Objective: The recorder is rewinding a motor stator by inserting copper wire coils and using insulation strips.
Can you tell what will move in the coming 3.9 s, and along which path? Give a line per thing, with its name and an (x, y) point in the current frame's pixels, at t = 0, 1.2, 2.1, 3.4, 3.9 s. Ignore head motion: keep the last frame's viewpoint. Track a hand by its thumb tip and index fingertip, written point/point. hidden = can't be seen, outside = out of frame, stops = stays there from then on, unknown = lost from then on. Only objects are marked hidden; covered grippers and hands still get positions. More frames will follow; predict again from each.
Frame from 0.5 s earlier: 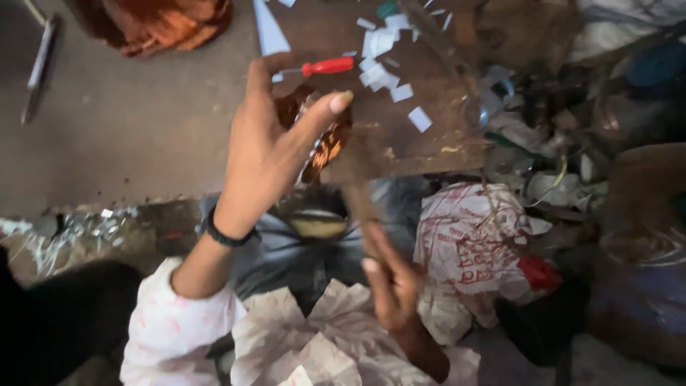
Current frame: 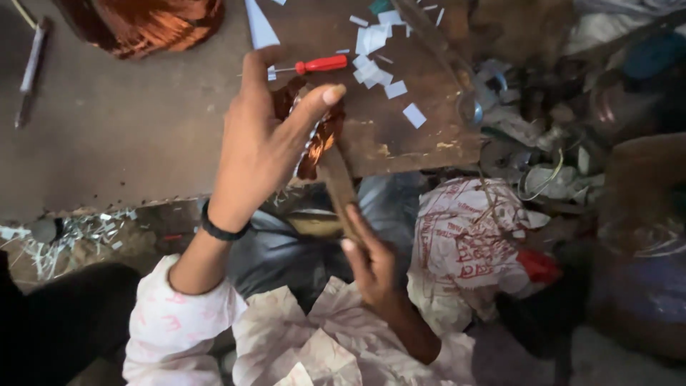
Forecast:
motor stator with copper windings: (311, 130) (312, 129) (316, 115) stops
flat wooden stick: (340, 191) (343, 186) outside (315, 21) (315, 21)
left hand: (335, 90)/(288, 54) (339, 107)/(293, 51) (275, 53)/(262, 38) (296, 174)/(311, 141) (316, 169)/(308, 148)
right hand: (361, 253)/(370, 223) (354, 242)/(366, 206) (347, 41)/outside (331, 167)/(306, 115) (331, 163)/(309, 126)

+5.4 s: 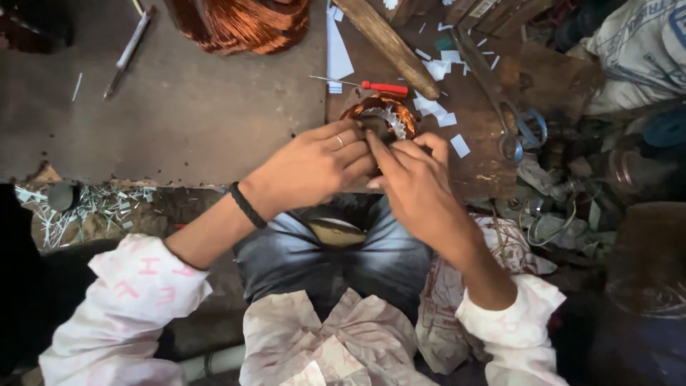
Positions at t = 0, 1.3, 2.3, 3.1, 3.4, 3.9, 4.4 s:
left hand: (358, 177)/(371, 155) (391, 179)/(385, 149) (385, 193)/(369, 170) (363, 194)/(401, 160) (362, 191)/(390, 178) (370, 187)/(372, 162) (366, 185)/(375, 163)
right hand: (378, 172)/(372, 132) (420, 230)/(411, 218) (387, 203)/(398, 143) (378, 214)/(394, 200) (389, 211)/(402, 190) (381, 183)/(369, 138) (386, 176)/(374, 143)

